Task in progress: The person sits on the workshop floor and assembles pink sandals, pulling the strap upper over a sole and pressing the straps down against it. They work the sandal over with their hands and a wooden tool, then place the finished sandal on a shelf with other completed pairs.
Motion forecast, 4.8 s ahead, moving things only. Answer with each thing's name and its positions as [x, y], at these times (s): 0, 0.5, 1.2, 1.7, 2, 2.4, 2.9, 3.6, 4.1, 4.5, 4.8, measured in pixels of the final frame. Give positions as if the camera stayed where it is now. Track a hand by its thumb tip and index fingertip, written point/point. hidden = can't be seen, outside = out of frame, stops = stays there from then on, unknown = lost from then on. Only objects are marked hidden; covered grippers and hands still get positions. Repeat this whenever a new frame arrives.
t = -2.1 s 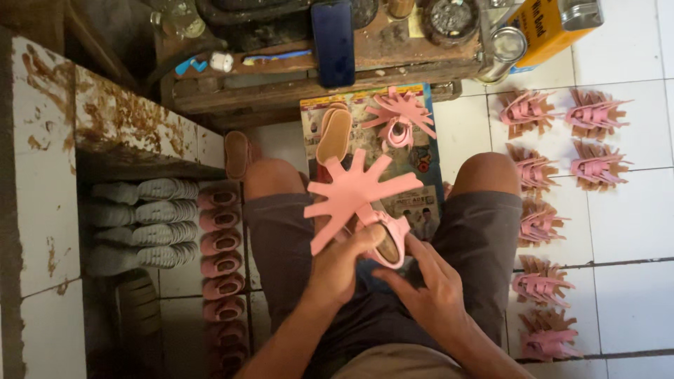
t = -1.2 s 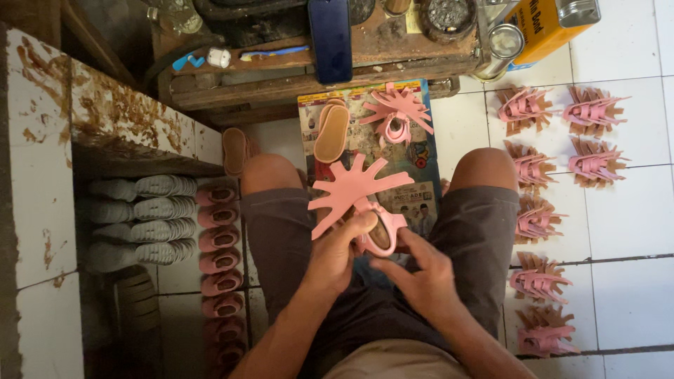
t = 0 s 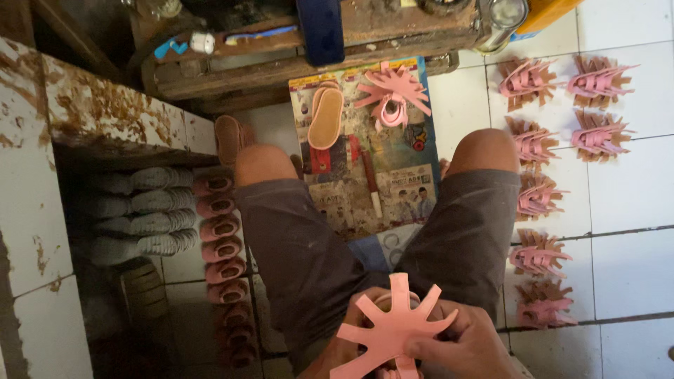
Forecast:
pink strappy sandal on a shoe last: [396, 335] [396, 344] [395, 338] [398, 341] [396, 340] [395, 339] [372, 350] [354, 355] [355, 373] [395, 348] [424, 349]
left hand: [340, 377]/[345, 315] outside/[343, 313] [390, 339]/[396, 299] [389, 343]/[389, 314] [388, 342]/[391, 310] [388, 341]/[392, 311] [364, 353]/[359, 312] [342, 358]/[339, 311] [344, 345]/[344, 305] [406, 342]/[402, 316] [406, 357]/[409, 322]
right hand: [414, 348]/[409, 324] [408, 352]/[402, 312] [407, 346]/[402, 316] [407, 352]/[400, 318] [406, 352]/[396, 315] [408, 356]/[396, 318] [395, 356]/[388, 322] [398, 338]/[389, 343] [396, 375]/[339, 317] [445, 363]/[398, 283] [433, 355]/[410, 320]

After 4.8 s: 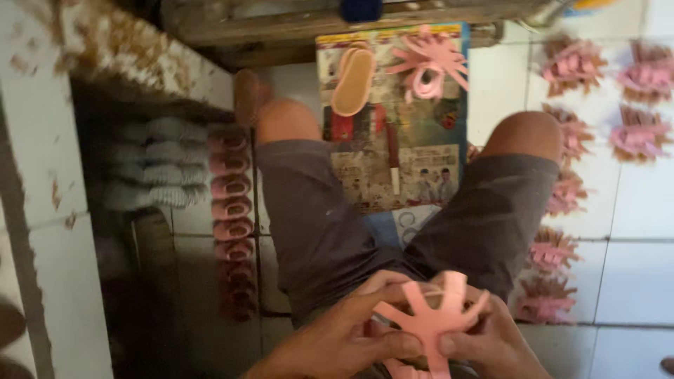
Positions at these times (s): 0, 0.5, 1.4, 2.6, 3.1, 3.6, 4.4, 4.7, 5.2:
pink strappy sandal on a shoe last: [432, 330] [456, 325] [437, 326] [410, 321] [413, 333] [418, 340] [418, 345] [419, 356] [398, 338]
left hand: [416, 335]/[420, 301] [404, 312]/[404, 314] [392, 300]/[400, 308] [395, 329]/[390, 264] [409, 333]/[408, 304] [413, 350]/[413, 309] [412, 354]/[411, 319] [413, 336]/[412, 329] [382, 334]/[386, 284]
right hand: [439, 336]/[417, 299] [486, 330]/[457, 286] [467, 328]/[439, 278] [417, 345]/[415, 247] [418, 284]/[429, 291] [413, 291]/[425, 305] [449, 332]/[429, 315] [457, 364]/[434, 337] [467, 312]/[414, 302]

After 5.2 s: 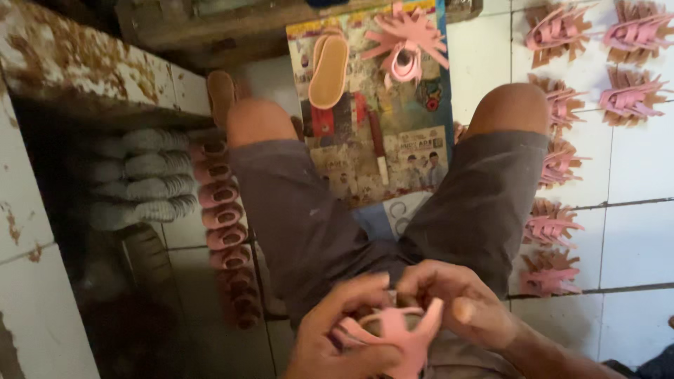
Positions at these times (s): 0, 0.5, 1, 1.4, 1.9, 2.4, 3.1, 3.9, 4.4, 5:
pink strappy sandal on a shoe last: [398, 338] [376, 336] [396, 358] [394, 340] [396, 341] [428, 375] [429, 335] [426, 339] [421, 354] [400, 316]
left hand: [380, 337]/[381, 282] [352, 333]/[355, 298] [385, 346]/[383, 311] [378, 332]/[385, 301] [384, 342]/[388, 309] [418, 366]/[425, 358] [394, 315]/[397, 323] [393, 328]/[401, 317] [406, 334]/[408, 337] [404, 334]/[413, 289]
right hand: [466, 305]/[411, 297] [404, 305]/[401, 304] [416, 323]/[315, 275] [430, 315]/[417, 297] [417, 303]/[416, 310] [448, 363]/[364, 283] [462, 351]/[440, 299] [454, 350]/[441, 260] [447, 371]/[438, 268] [425, 323]/[426, 223]

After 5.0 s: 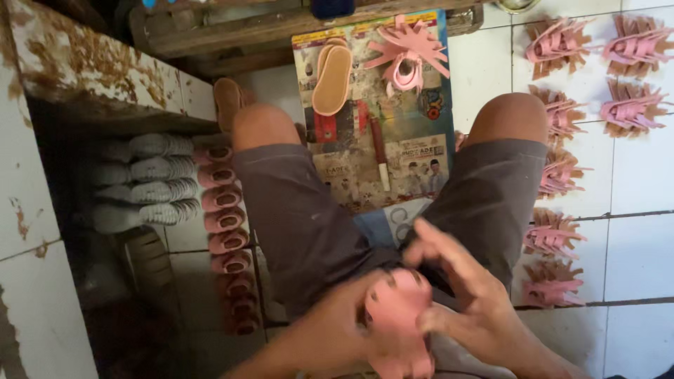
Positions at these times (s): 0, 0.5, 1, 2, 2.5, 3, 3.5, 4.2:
pink strappy sandal on a shoe last: [398, 319] [392, 218] [385, 234] [370, 153] [292, 195] [300, 196] [301, 200] [321, 215]
left hand: [401, 337]/[411, 293] [373, 218]/[390, 204] [371, 234]/[371, 203] [353, 191]/[340, 176] [293, 199]/[290, 191] [298, 195]/[290, 193] [302, 204]/[303, 188] [314, 244]/[301, 227]
right hand: [422, 326]/[424, 228] [416, 258]/[434, 213] [403, 275]/[424, 244] [391, 192]/[397, 178] [294, 191]/[290, 181] [297, 184]/[294, 176] [301, 190]/[304, 183] [322, 233]/[318, 189]

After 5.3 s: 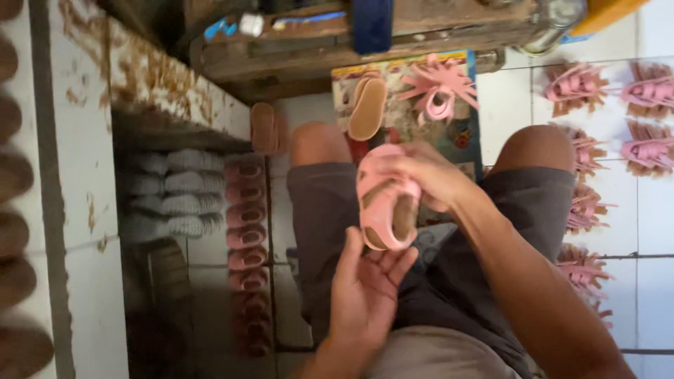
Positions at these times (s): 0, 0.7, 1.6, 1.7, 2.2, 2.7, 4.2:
pink strappy sandal on a shoe last: [388, 198] [397, 200] [342, 211] [345, 212] [342, 219] [341, 221] [410, 183]
left hand: [349, 239]/[376, 227] [353, 238]/[396, 219] [336, 236]/[320, 230] [339, 236]/[329, 218] [343, 242]/[336, 231] [345, 238]/[333, 225] [401, 224]/[387, 164]
right hand: [384, 168]/[371, 163] [382, 166]/[382, 178] [344, 210]/[329, 187] [342, 206]/[330, 192] [360, 221]/[337, 211] [356, 234]/[335, 216] [409, 246]/[407, 177]

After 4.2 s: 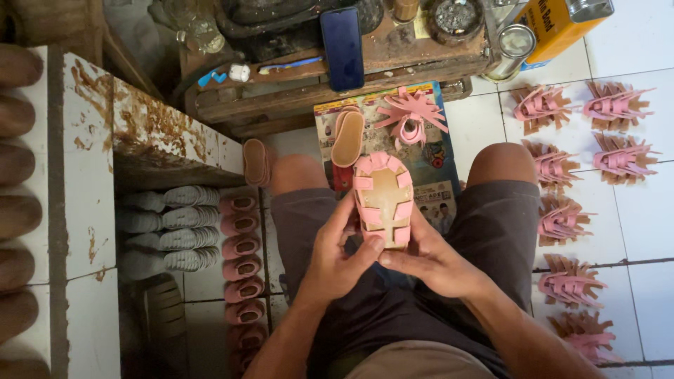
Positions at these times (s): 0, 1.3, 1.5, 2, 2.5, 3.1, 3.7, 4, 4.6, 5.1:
pink strappy sandal on a shoe last: [383, 200] [394, 292] [397, 297] [399, 292] [386, 229] [390, 236] [378, 228] [397, 241] [390, 265] [375, 229]
left hand: [378, 238]/[361, 185] [382, 270]/[396, 269] [391, 281]/[393, 277] [404, 282]/[403, 263] [345, 210]/[385, 192] [353, 216]/[391, 200] [334, 228]/[363, 186] [341, 243]/[373, 208] [366, 225]/[425, 223] [365, 231]/[361, 191]
right hand: [386, 258]/[381, 195] [407, 276]/[392, 256] [410, 284]/[396, 261] [413, 286]/[407, 271] [426, 273]/[427, 254] [410, 286]/[400, 292] [404, 267]/[411, 234] [429, 258]/[437, 223] [432, 264]/[428, 241] [421, 238]/[414, 218]

